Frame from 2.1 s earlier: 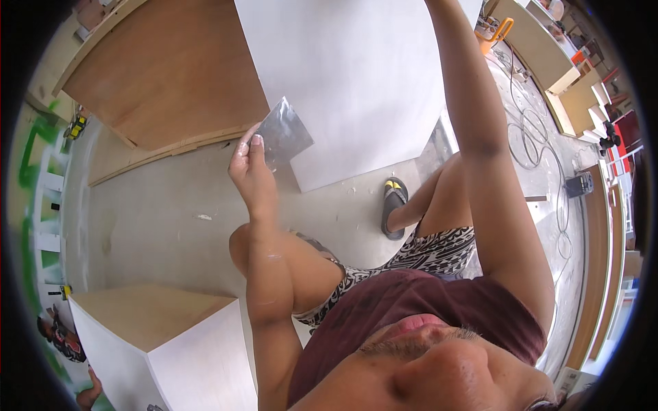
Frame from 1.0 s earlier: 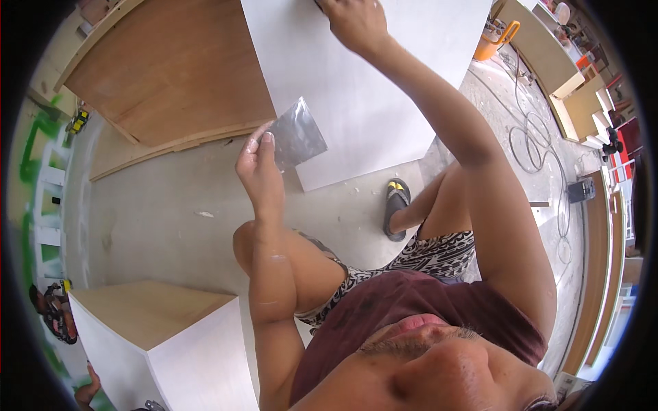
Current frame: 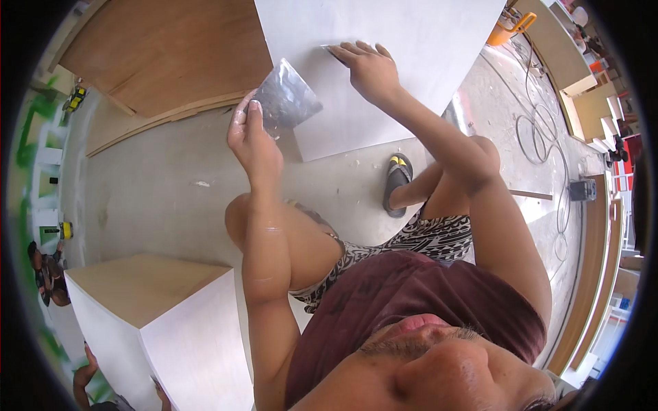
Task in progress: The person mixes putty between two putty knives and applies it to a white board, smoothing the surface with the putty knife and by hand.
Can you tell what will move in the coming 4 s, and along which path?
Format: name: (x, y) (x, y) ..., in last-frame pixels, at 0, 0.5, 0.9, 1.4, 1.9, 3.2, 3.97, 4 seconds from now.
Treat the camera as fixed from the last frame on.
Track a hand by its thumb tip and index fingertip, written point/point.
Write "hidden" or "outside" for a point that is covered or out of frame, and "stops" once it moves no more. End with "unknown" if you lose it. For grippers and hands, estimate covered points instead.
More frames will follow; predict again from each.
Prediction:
wide metal putty knife: (285, 97) (288, 100) (321, 118) (304, 120) (258, 114) (279, 121) (235, 123) (236, 126)
metal putty knife with dark grip: (337, 54) (334, 121) (350, 91) (344, 51) hidden (310, 94) hidden hidden
left hand: (252, 102)/(259, 90) (257, 105)/(262, 92) (305, 120)/(306, 112) (279, 115)/(285, 106) (227, 120)/(230, 106) (267, 115)/(267, 108) (210, 125)/(218, 119) (209, 124)/(216, 118)
right hand: (347, 56)/(330, 39) (331, 103)/(322, 93) (348, 78)/(345, 70) (349, 56)/(339, 40) (349, 51)/(339, 32) (305, 84)/(303, 78) (293, 81)/(286, 63) (293, 70)/(284, 50)

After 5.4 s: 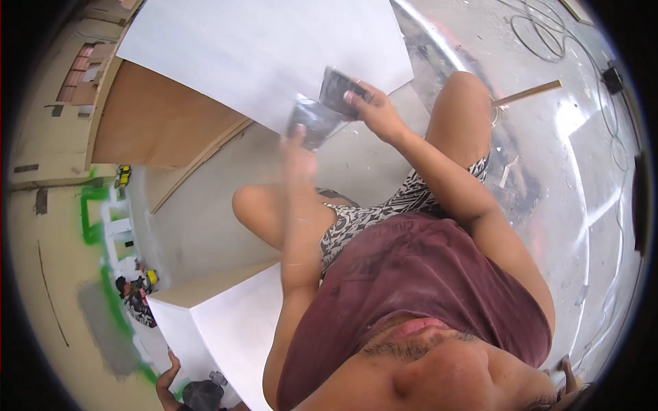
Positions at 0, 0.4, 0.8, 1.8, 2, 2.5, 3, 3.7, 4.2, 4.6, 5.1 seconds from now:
wide metal putty knife: (313, 121) (312, 118) (327, 104) (337, 102) (335, 102) (329, 99) (262, 93) (294, 90) (325, 88) (309, 99) (327, 109)
metal putty knife with dark grip: (343, 94) (347, 117) (359, 109) (370, 90) (368, 92) (373, 102) (413, 44) (380, 65) (355, 68) (361, 63) (351, 78)
left hand: (299, 122)/(293, 113) (304, 118)/(298, 109) (315, 102)/(310, 94) (327, 103)/(322, 99) (324, 105)/(320, 102) (317, 98)/(311, 94) (245, 76)/(240, 70) (270, 81)/(266, 77) (312, 87)/(310, 80) (312, 94)/(330, 92) (339, 96)/(348, 103)
right hand: (350, 96)/(342, 84) (350, 118)/(337, 105) (357, 106)/(349, 96) (366, 96)/(363, 98) (364, 102)/(363, 104) (372, 108)/(377, 114) (399, 37)/(403, 40) (376, 44)/(384, 35) (348, 61)/(363, 67) (359, 49)/(365, 54) (342, 79)/(351, 74)

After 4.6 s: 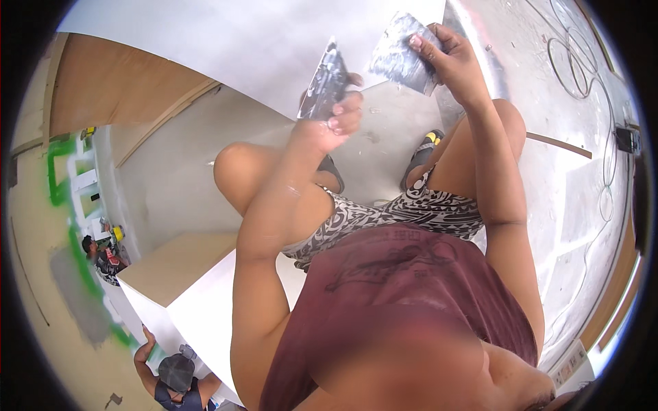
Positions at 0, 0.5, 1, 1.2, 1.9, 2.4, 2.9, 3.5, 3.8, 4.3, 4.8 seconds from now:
wide metal putty knife: (326, 84) (345, 98) (336, 63) (350, 78) (349, 80) (350, 98) (342, 56) (324, 59) (345, 59) (329, 52) (339, 50)
metal putty knife with dark grip: (405, 53) (391, 74) (387, 71) (391, 72) (400, 61) (386, 82) (402, 38) (403, 48) (389, 49) (389, 50) (397, 51)
left hand: (330, 77)/(356, 82) (362, 85)/(373, 97) (333, 62)/(328, 57) (360, 77)/(355, 58) (348, 75)/(343, 59) (379, 97)/(378, 111) (320, 52)/(313, 54) (301, 51)/(301, 52) (333, 52)/(325, 56) (319, 47)/(299, 51) (333, 46)/(305, 49)
right hand: (410, 38)/(411, 43) (381, 73)/(391, 67) (389, 57)/(398, 62) (390, 56)/(397, 62) (404, 45)/(404, 43) (376, 74)/(385, 64) (418, 35)/(418, 22) (413, 29)/(408, 29) (376, 54)/(367, 45) (378, 53)/(371, 49) (381, 57)/(374, 52)

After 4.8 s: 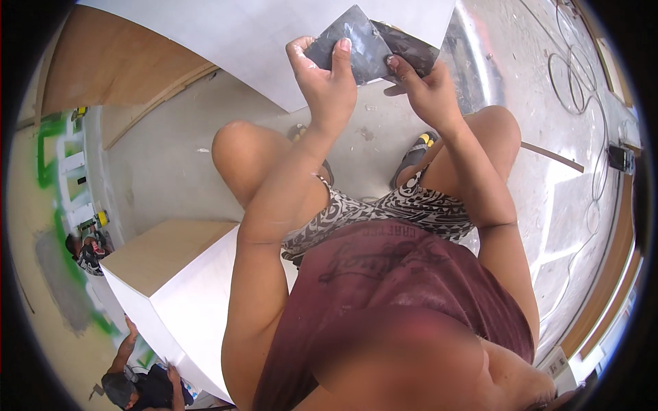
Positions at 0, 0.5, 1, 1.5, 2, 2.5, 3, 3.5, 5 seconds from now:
wide metal putty knife: (352, 45) (361, 52) (346, 50) (355, 58) (342, 50) (317, 41) (357, 74) (319, 47) (307, 49)
metal putty knife with dark grip: (408, 52) (401, 71) (386, 57) (389, 89) (383, 84) (394, 71) (416, 45) (395, 58) (404, 62)
left hand: (347, 40)/(318, 40) (360, 47)/(330, 40) (343, 43)/(314, 38) (353, 51)/(324, 41) (339, 43)/(311, 38) (301, 35)/(285, 33) (340, 59)/(335, 51) (286, 42)/(283, 39) (271, 47)/(268, 43)
right hand: (393, 56)/(384, 51) (389, 68)/(389, 69) (384, 66)/(384, 55) (391, 76)/(387, 57) (387, 77)/(378, 46) (399, 69)/(400, 41) (426, 40)/(434, 30) (406, 56)/(407, 42) (424, 53)/(427, 50)

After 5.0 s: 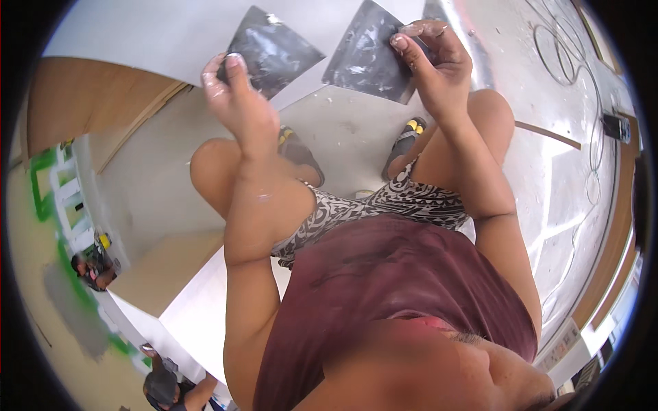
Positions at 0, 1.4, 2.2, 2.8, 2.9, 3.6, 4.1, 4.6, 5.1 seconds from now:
wide metal putty knife: (269, 53) (251, 70) (281, 68) (322, 53) (340, 48) (532, 104) (530, 83) (493, 43) outside
metal putty knife with dark grip: (374, 53) (488, 111) (491, 112) (493, 112) (503, 110) (572, 115) (554, 86) (545, 58) outside
left hand: (230, 59)/(227, 55) (231, 57)/(225, 57) (251, 61)/(249, 59) (300, 42)/(295, 40) (322, 39)/(312, 33) (521, 89)/(519, 78) (520, 70)/(515, 49) (484, 35)/(470, 13) outside
right hand: (395, 41)/(399, 37) (493, 110)/(496, 106) (454, 117)/(452, 117) (496, 118)/(498, 115) (507, 117)/(509, 113) (568, 136)/(577, 124) (555, 115)/(559, 97) (545, 85)/(547, 61) (509, 12)/outside

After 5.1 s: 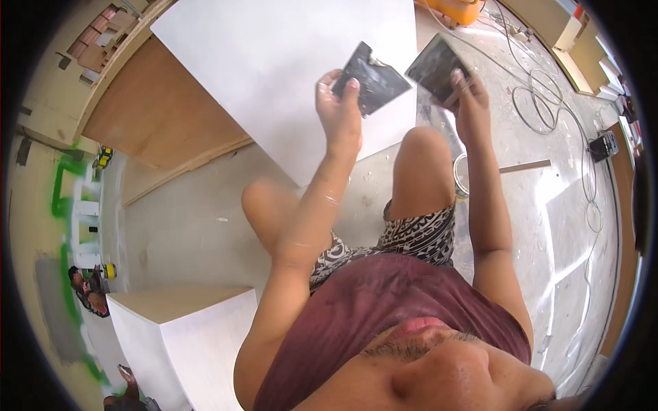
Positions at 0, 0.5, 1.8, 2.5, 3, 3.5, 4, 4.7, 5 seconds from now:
wide metal putty knife: (370, 81) (320, 89) (286, 120) (285, 123) stops
metal putty knife with dark grip: (439, 69) (368, 85) hidden hidden hidden hidden hidden hidden hidden
left hand: (354, 81)/(342, 72) (307, 94)/(307, 86) (261, 125)/(265, 119) (262, 125)/(269, 118) stops
right hand: (447, 74)/(442, 62) (371, 78)/(371, 71) outside outside outside outside outside outside outside

